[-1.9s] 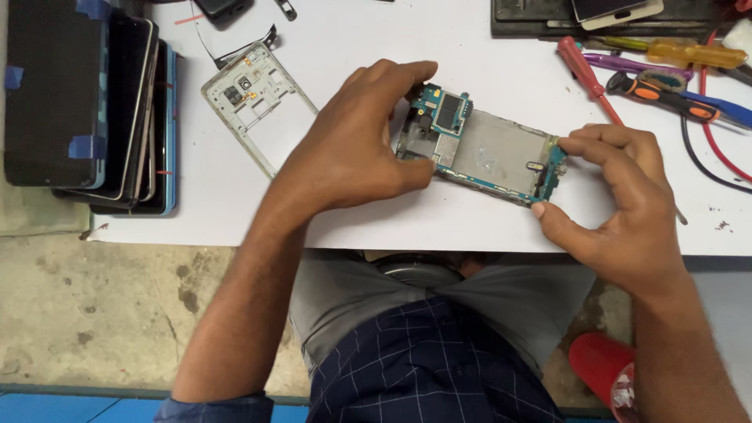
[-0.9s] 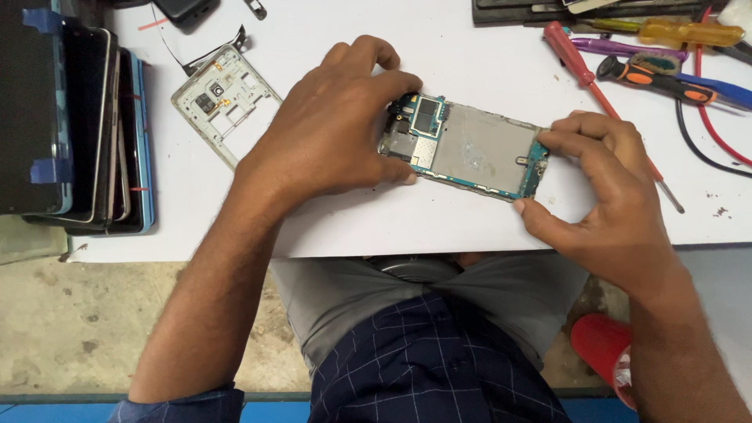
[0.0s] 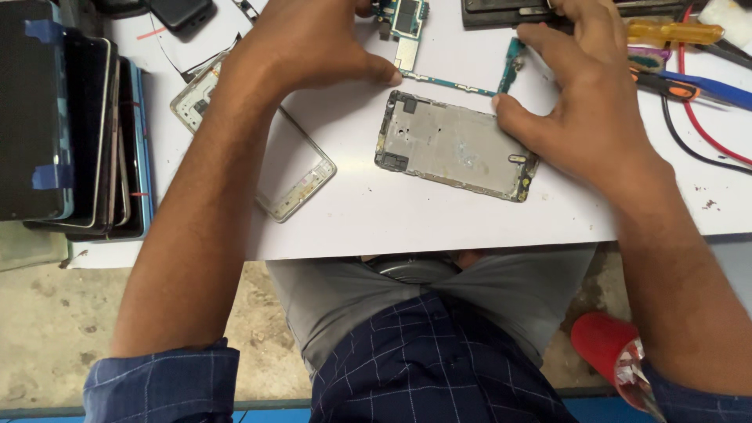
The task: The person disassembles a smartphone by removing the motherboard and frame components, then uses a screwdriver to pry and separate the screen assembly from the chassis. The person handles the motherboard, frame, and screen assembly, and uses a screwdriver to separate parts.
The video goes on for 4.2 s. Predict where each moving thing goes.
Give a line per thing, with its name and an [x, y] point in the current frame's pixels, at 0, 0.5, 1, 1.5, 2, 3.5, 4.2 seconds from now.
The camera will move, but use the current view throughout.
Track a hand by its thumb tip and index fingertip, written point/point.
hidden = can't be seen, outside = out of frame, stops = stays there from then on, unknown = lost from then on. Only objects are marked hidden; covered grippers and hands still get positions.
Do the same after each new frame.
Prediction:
grey and black phone chassis plate: [457, 146] [457, 146] [456, 147] [454, 149] [460, 155] [459, 143] [481, 130]
small oval home button: [517, 159] [517, 159] [515, 158] [514, 158] [578, 141] hidden hidden
left hand: [392, 83]/[377, 7] [379, 115]/[359, 57] [375, 126]/[363, 101] [395, 162]/[388, 95] [400, 190]/[412, 101] [399, 138]/[405, 151] [249, 155]/[244, 139]
right hand: [505, 106]/[528, 43] [500, 197]/[517, 130] [494, 196]/[505, 147] [520, 170]/[520, 148] [585, 147]/[590, 139] [544, 156]/[531, 127] [490, 203]/[543, 143]

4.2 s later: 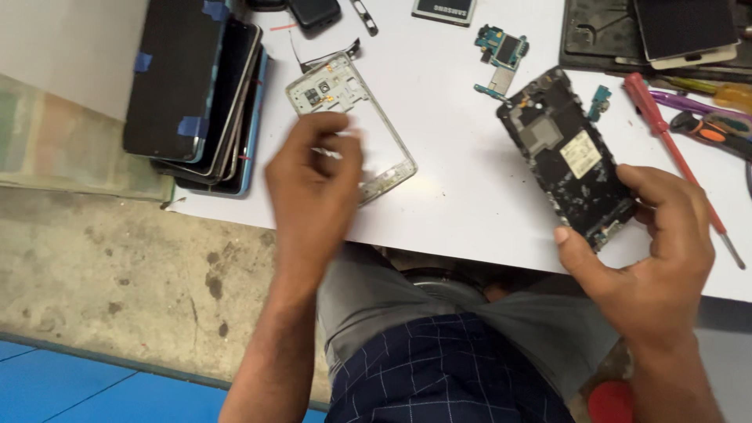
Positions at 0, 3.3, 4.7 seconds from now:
teal phone motherboard: [503, 73] [503, 73] [471, 161]
white and silver phone midframe: [356, 125] [470, 162] [492, 171]
left hand: [355, 142]/[351, 127] [400, 166]/[385, 140] [450, 165]/[441, 145]
right hand: [561, 228]/[626, 181] [648, 8]/outside [532, 218]/[538, 212]

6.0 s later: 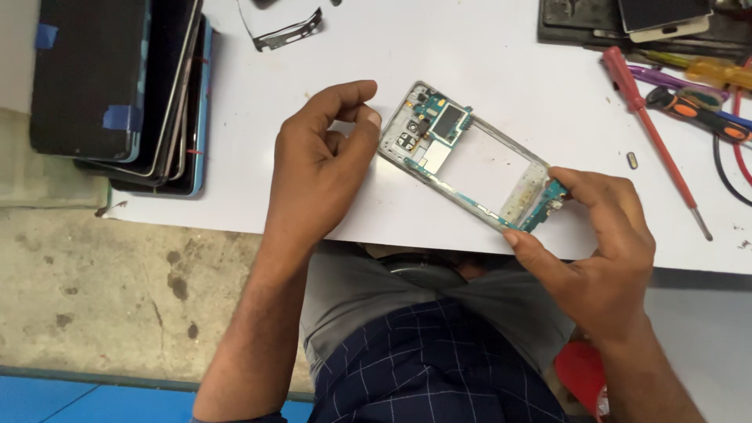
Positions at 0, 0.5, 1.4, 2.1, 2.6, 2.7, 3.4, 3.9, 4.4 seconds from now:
teal phone motherboard: [441, 149] [433, 145] [431, 139] [430, 137] [433, 145] stops
white and silver phone midframe: [468, 157] [466, 156] [464, 138] [463, 140] [466, 150] stops
left hand: [376, 122]/[374, 91] [371, 151]/[367, 106] [380, 154]/[378, 76] [397, 175]/[412, 59] [410, 197]/[433, 95] [416, 196]/[433, 106] [433, 188]/[435, 111] [420, 168]/[424, 79] [417, 145]/[421, 79]
right hand: [510, 229]/[557, 172] [499, 223]/[544, 168] [512, 208]/[538, 141] [507, 217]/[539, 128] [511, 222]/[544, 143] [509, 234]/[544, 144] [503, 226]/[537, 147] stops

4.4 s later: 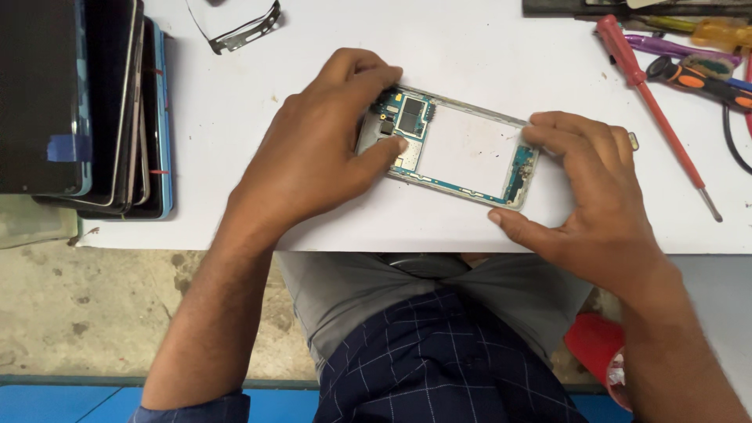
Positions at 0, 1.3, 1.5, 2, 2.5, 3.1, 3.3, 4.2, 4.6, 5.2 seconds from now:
teal phone motherboard: [412, 147] [413, 167] stops
left hand: [395, 145]/[393, 72] [379, 123]/[362, 95] [378, 135]/[363, 98] [389, 168]/[370, 96] [373, 181]/[361, 92] [388, 217]/[384, 187] [394, 210]/[391, 188] [404, 213]/[387, 171] [442, 231]/[411, 152] [441, 224]/[406, 141]
right hand: [495, 222]/[528, 136] [501, 223]/[538, 134] [502, 222]/[534, 156] [501, 220]/[527, 160] [500, 222]/[534, 131] [500, 217]/[531, 130] stops

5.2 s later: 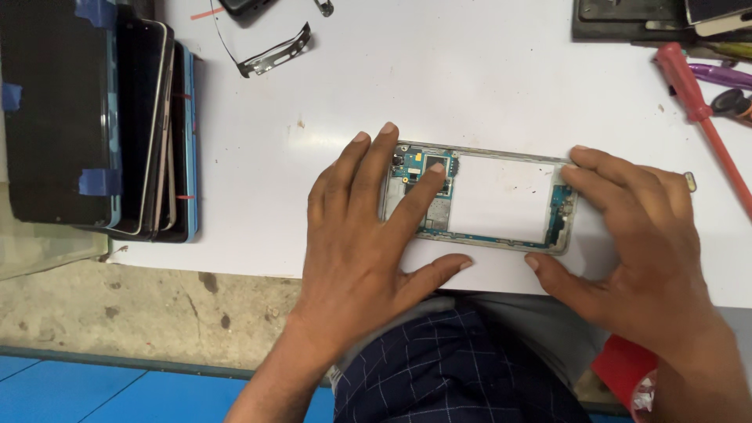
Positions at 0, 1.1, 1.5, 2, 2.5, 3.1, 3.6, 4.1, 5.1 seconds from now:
teal phone motherboard: [439, 204] [439, 204] [438, 205] [439, 203] [439, 205] [440, 206] [441, 195] [543, 56] [566, 153]
left hand: [470, 264]/[437, 175] [445, 226]/[395, 154] [406, 172]/[405, 140] [420, 136]/[425, 141] [426, 242]/[418, 159] [430, 240]/[425, 161] [440, 156]/[428, 127] [423, 155]/[431, 130] [434, 152]/[432, 146]
right hand: [534, 259]/[571, 172] [528, 259]/[572, 174] [530, 258]/[569, 177] [529, 260]/[566, 180] [529, 262]/[566, 182] [528, 261]/[566, 180] [563, 224]/[586, 181] [691, 126]/[711, 112] [615, 137]/[603, 149]

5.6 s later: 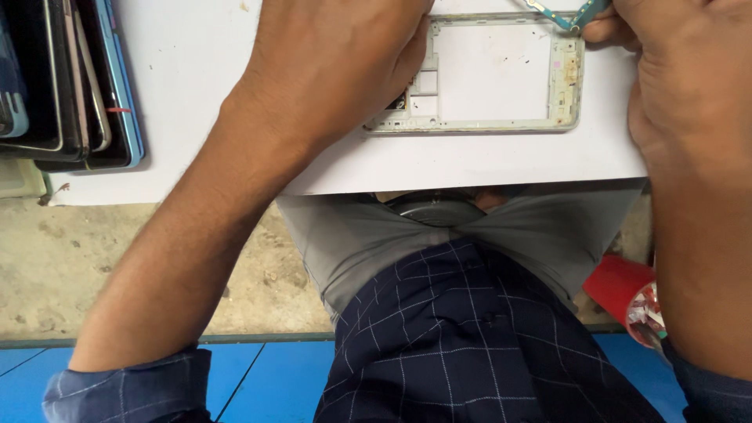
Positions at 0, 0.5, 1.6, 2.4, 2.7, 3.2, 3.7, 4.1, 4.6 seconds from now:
teal phone motherboard: [557, 16] [543, 10] [585, 26] [427, 155] [426, 166] outside [413, 13] [440, 86] [430, 92]
right hand: outside/[606, 2] outside [711, 111]/[702, 112] [552, 206]/[582, 91] [559, 213]/[595, 94] [585, 87]/outside [559, 69]/outside [573, 136]/[609, 9] [555, 142]/[584, 31]

